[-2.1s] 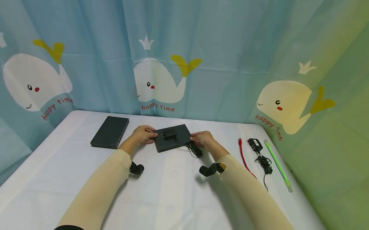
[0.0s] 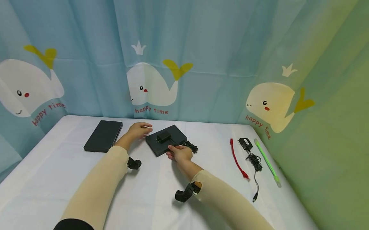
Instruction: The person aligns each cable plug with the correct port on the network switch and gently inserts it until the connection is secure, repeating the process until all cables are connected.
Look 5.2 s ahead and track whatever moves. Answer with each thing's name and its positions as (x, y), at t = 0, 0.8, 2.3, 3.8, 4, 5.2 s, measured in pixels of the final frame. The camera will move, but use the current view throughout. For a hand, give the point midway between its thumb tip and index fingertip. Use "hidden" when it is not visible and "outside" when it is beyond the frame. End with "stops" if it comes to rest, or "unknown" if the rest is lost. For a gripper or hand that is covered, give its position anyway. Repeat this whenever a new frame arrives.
left hand: (159, 129) (162, 133) (161, 141) (165, 127) (164, 128) (157, 135)
right hand: (178, 146) (179, 144) (182, 150) (182, 152) (182, 152) (190, 145)

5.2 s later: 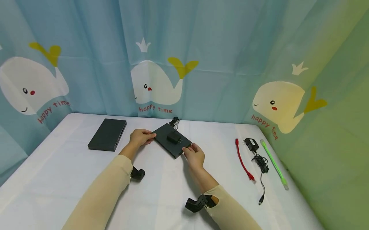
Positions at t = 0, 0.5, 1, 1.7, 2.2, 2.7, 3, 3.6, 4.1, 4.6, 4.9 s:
right hand: (195, 145) (191, 148) (191, 148) (191, 147) (193, 144) (195, 139) (195, 139) (195, 135) (196, 135) (230, 131) (245, 136)

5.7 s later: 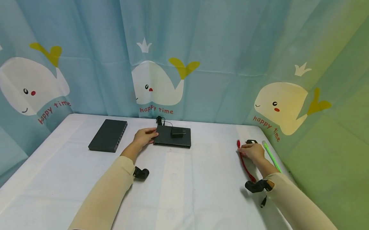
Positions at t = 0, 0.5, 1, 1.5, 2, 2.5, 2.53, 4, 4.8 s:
red ethernet cable: (243, 163) (242, 163) (240, 163) (238, 164) (232, 166) (228, 166) (227, 167) (207, 173) (196, 175)
right hand: (247, 150) (246, 150) (243, 151) (240, 153) (232, 153) (226, 155) (226, 155) (206, 158) (196, 159)

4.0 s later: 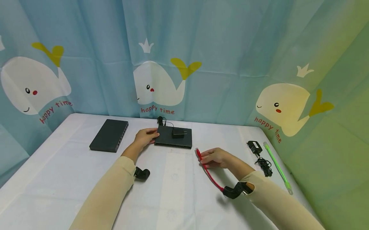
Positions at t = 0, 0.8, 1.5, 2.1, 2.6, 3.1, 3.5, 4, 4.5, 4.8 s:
red ethernet cable: (208, 174) (197, 176) (186, 175) (174, 173) (169, 173) (166, 172) stops
right hand: (207, 159) (197, 160) (186, 159) (176, 158) (172, 156) (171, 155) stops

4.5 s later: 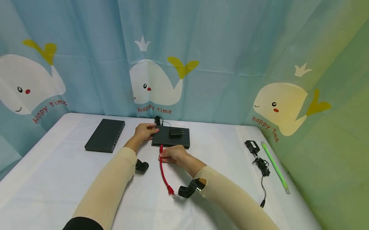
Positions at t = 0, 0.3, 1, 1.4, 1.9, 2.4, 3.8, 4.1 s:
black network switch: (171, 137) (171, 137) (171, 137) (171, 137) (171, 137) (171, 137) (166, 136) (161, 136)
red ethernet cable: (162, 172) (162, 171) (162, 171) (162, 171) (162, 171) (162, 171) (157, 170) (151, 170)
black power adapter with cord: (175, 133) (175, 133) (175, 133) (175, 133) (175, 133) (176, 133) (171, 133) (166, 132)
left hand: (164, 127) (164, 127) (164, 127) (164, 126) (164, 126) (164, 127) (158, 129) (153, 129)
right hand: (167, 154) (167, 153) (167, 153) (171, 153) (195, 133) (196, 136) (190, 138) (185, 138)

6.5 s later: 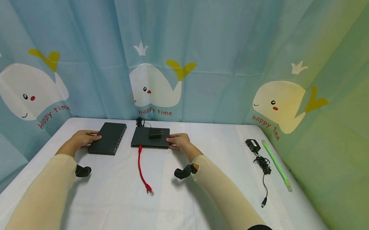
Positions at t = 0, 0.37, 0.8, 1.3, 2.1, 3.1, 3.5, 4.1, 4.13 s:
black network switch: (151, 137) (151, 138) (151, 138) (151, 137) (145, 136) (141, 135) stops
black network switch: (107, 138) (105, 144) (101, 159) (95, 175) (95, 175) (95, 175) (95, 174) hidden hidden
red ethernet cable: (140, 171) (140, 171) (140, 171) (140, 171) (134, 169) (130, 170) stops
black power adapter with cord: (155, 134) (155, 134) (155, 134) (155, 134) (149, 132) (145, 132) stops
left hand: (107, 134) (104, 139) (98, 153) (92, 168) stops
right hand: (175, 138) (175, 138) (175, 138) (175, 138) (169, 136) (166, 136) (161, 139) (132, 158) (131, 159)

